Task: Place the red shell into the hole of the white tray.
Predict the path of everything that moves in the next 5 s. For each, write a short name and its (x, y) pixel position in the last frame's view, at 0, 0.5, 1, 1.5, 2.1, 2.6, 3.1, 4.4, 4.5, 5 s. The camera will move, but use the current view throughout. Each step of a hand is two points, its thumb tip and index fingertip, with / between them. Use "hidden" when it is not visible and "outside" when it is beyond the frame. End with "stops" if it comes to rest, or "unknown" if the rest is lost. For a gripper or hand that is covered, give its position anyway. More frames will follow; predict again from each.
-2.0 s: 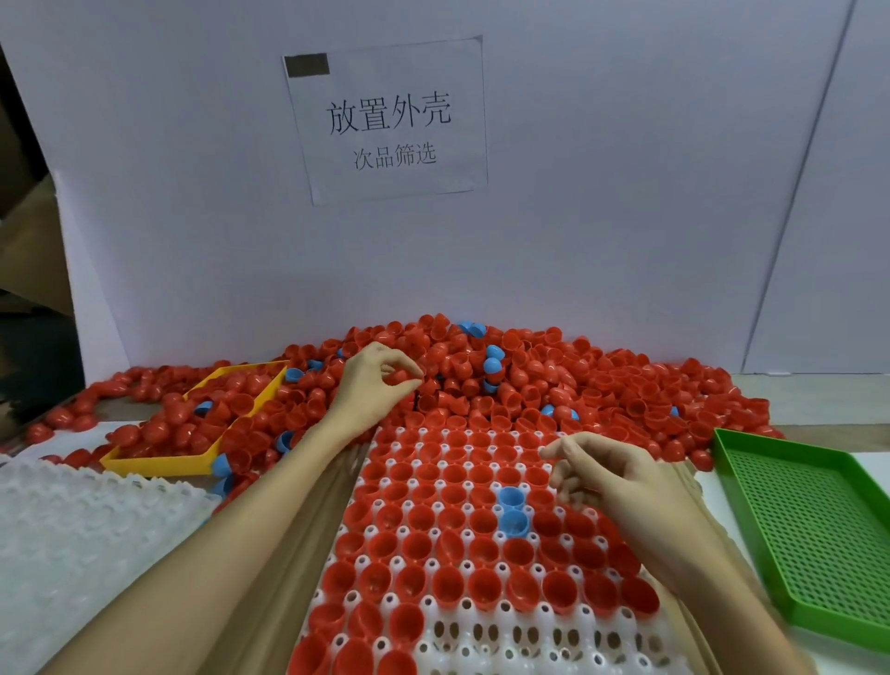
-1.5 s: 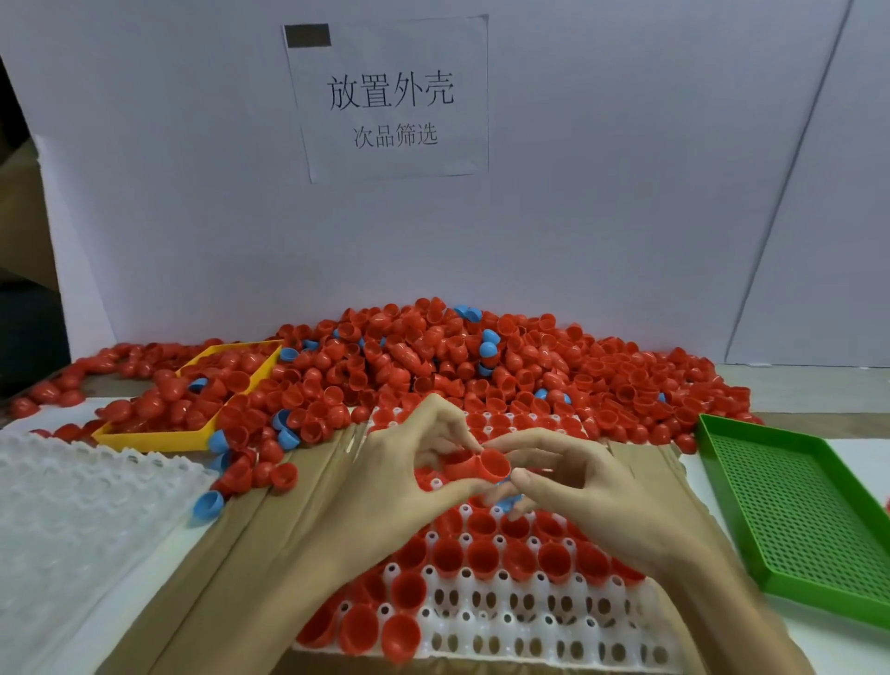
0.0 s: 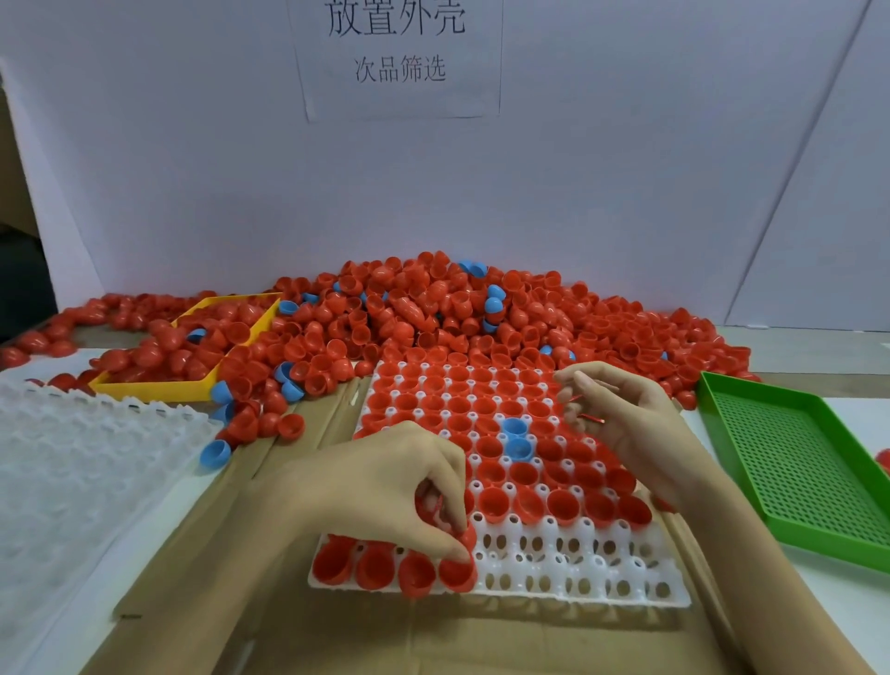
red shell: hidden hidden hidden hidden hidden hidden hidden (475, 402) (474, 405) (494, 504)
left hand: (473, 546)/(468, 535) (404, 388)/(403, 391) (401, 380)/(399, 390) (419, 380)/(421, 392) (492, 404)/(502, 377) (486, 419)/(489, 407) (394, 354)/(388, 352) (449, 425)/(466, 362) (452, 428)/(474, 374) (446, 365)/(456, 366)
right hand: (578, 377)/(554, 377) (619, 365)/(610, 347) (611, 366)/(597, 360) (608, 357)/(605, 346) (510, 424)/(497, 407) (520, 403)/(516, 386) (558, 372)/(543, 364) (478, 431)/(474, 412) (470, 432)/(473, 415) (508, 485)/(506, 482)

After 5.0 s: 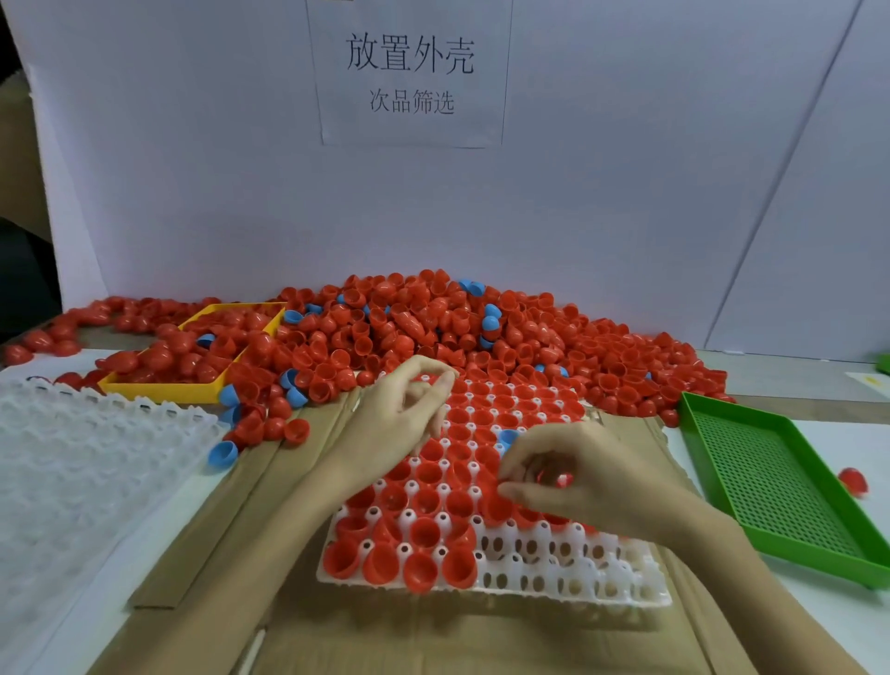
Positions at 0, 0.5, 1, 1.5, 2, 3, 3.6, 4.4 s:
red shell: (496, 504) (500, 573) (494, 578) (492, 578) (508, 576) stops
red shell: hidden (428, 496) (457, 531) (475, 535) (495, 539) stops
red shell: hidden hidden hidden hidden hidden hidden (498, 406) (539, 574)
red shell: hidden hidden hidden hidden hidden hidden (500, 437) (529, 540)
left hand: (452, 376)/(461, 378) (472, 548)/(458, 529) (470, 561)/(459, 530) (472, 542)/(456, 533) (512, 571)/(470, 548) (512, 505)/(501, 503) (494, 426)/(504, 397) (554, 556)/(538, 554)
right hand: (507, 489)/(505, 486) (501, 553)/(497, 547) (502, 562)/(494, 553) (502, 546)/(495, 542) (508, 453)/(511, 466) (564, 350)/(553, 340) (508, 420)/(501, 429) (600, 363)/(569, 384)

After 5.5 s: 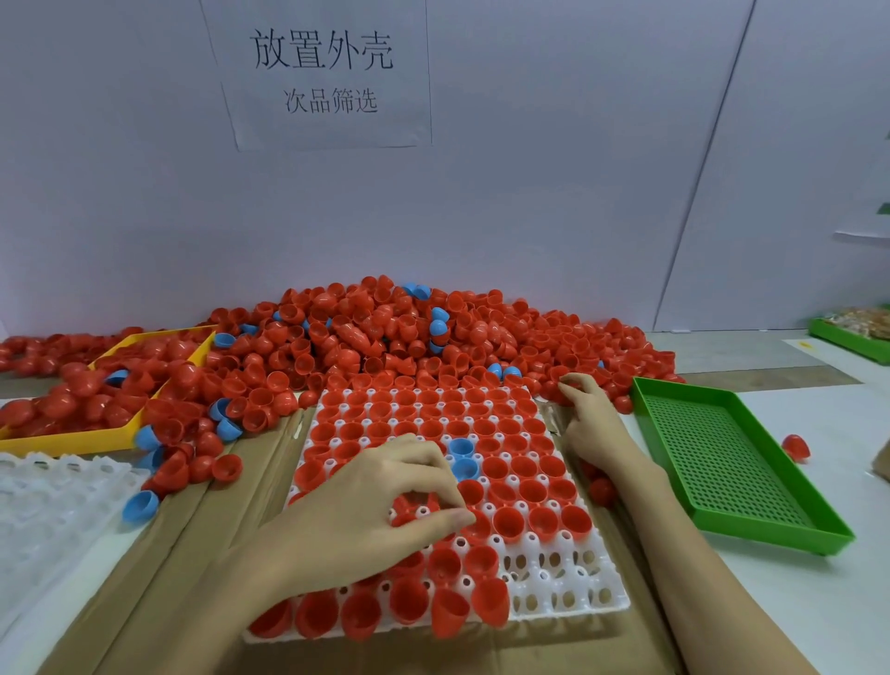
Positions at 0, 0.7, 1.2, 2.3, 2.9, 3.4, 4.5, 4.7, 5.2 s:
red shell: hidden hidden (440, 440) (451, 469) (529, 603) stops
red shell: hidden hidden hidden (429, 447) (522, 564) (521, 565) (518, 556) stops
left hand: (471, 517)/(467, 522) (458, 493)/(457, 502) (449, 452)/(468, 414) (456, 462)/(446, 449) (543, 579)/(536, 571) (574, 592)/(533, 568) (434, 428)/(442, 462) (427, 423)/(437, 459) (430, 445)/(436, 449)
right hand: (567, 415)/(560, 389) (567, 410)/(561, 388) (448, 462)/(452, 379) (441, 496)/(448, 453) (510, 384)/(495, 382) (535, 371)/(515, 374) (575, 394)/(555, 370) (568, 378)/(557, 376) (519, 365)/(505, 371)

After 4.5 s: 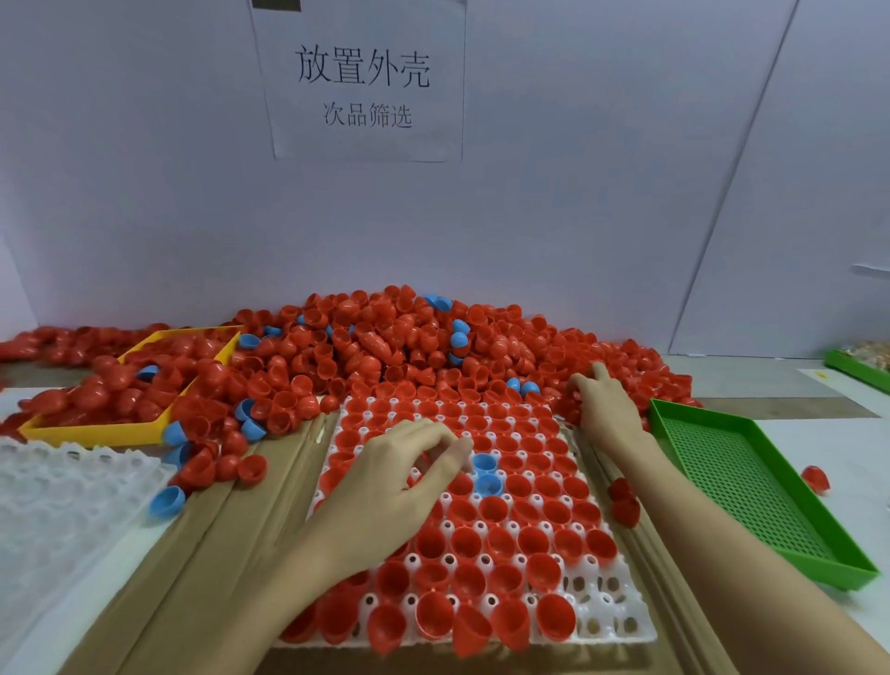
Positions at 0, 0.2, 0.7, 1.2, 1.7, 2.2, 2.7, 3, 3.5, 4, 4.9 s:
red shell: hidden hidden (540, 405) (492, 490) (508, 477) (598, 624) (604, 621) (597, 615) stops
red shell: hidden hidden hidden hidden (493, 508) (588, 586) (583, 582) stops
left hand: (468, 440)/(472, 474) (461, 435)/(468, 472) (459, 457)/(465, 462) (491, 483)/(505, 435) (493, 495)/(510, 480) (614, 593)/(602, 591) (617, 589)/(590, 578) (572, 570)/(581, 570) (558, 544)/(559, 543) (436, 438)/(439, 453) (454, 460)/(461, 462)
right hand: (592, 413)/(572, 388) (587, 397)/(575, 394) (547, 383)/(531, 387) (501, 441)/(492, 445) (566, 383)/(536, 404) (587, 386)/(559, 398) (586, 386)/(558, 397) (584, 387)/(558, 397) (596, 386)/(572, 395) (604, 390)/(592, 378) (551, 392)/(551, 389)

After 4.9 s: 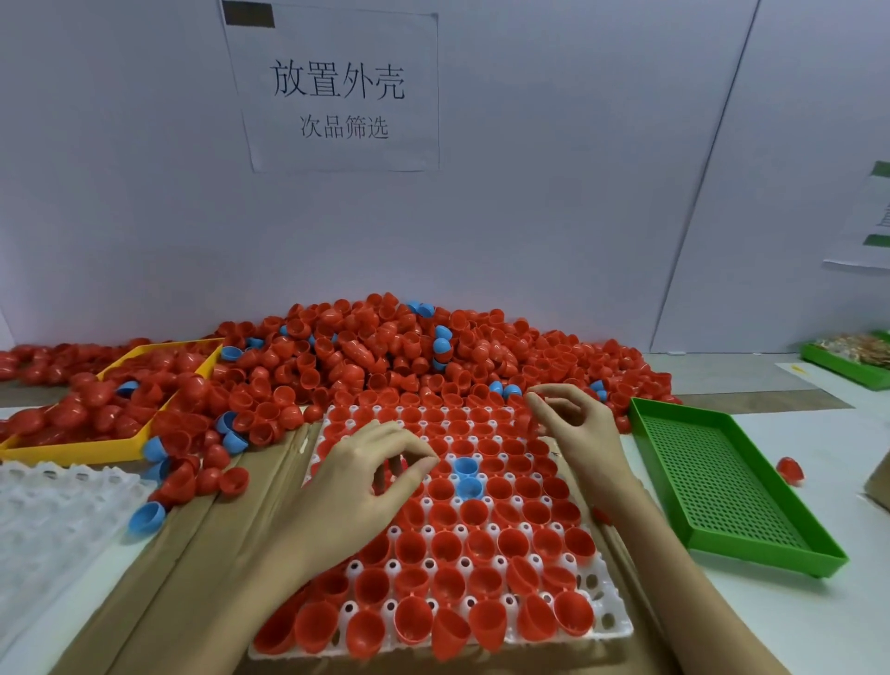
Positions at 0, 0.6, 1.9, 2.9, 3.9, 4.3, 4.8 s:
red shell: (526, 418) (494, 444) hidden hidden (476, 475) (579, 570) (612, 613)
red shell: hidden hidden hidden (364, 351) (481, 450) (576, 534) (587, 553)
left hand: (432, 465)/(438, 466) (463, 471)/(475, 470) (261, 355)/(261, 354) (375, 357)/(368, 334) (471, 462)/(481, 443) (583, 555)/(591, 539) (624, 577)/(614, 563)
right hand: (528, 394)/(530, 391) (505, 420)/(484, 440) (529, 407)/(502, 414) (532, 405)/(507, 413) (494, 447)/(477, 425) (531, 403)/(505, 404) (539, 404)/(516, 406)

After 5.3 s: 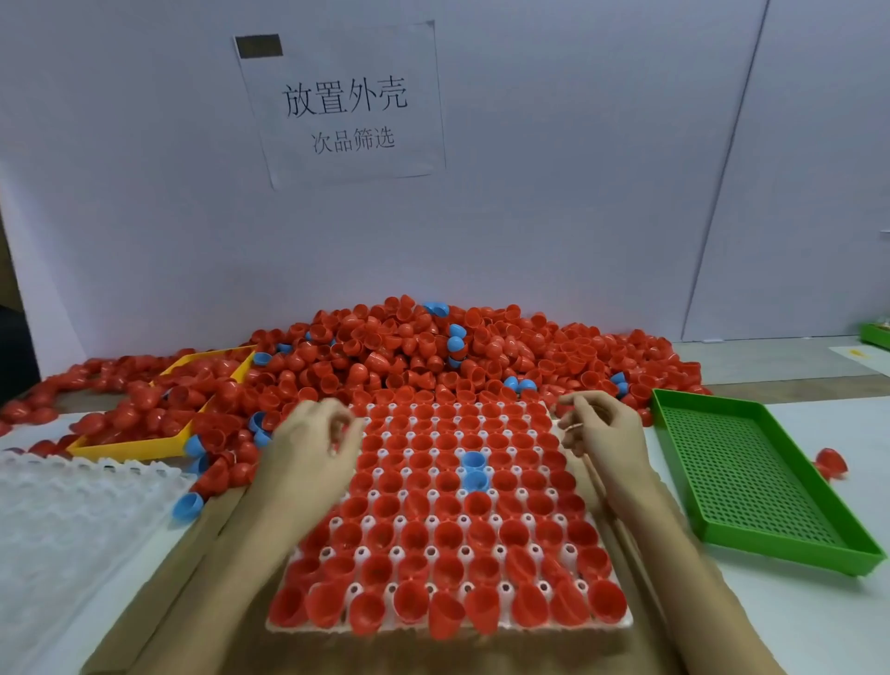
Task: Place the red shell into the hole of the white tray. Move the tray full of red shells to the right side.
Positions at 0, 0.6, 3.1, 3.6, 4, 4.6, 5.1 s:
white tray of red shells: (446, 493) (454, 491) hidden (824, 370) (824, 370) hidden hidden
empty white tray: (63, 543) (63, 543) (63, 543) (63, 543) (63, 543) (63, 543) outside
left hand: (363, 418)/(358, 426) (331, 476)/(345, 464) unknown
right hand: (577, 401)/(556, 405) (574, 419)/(573, 462) unknown

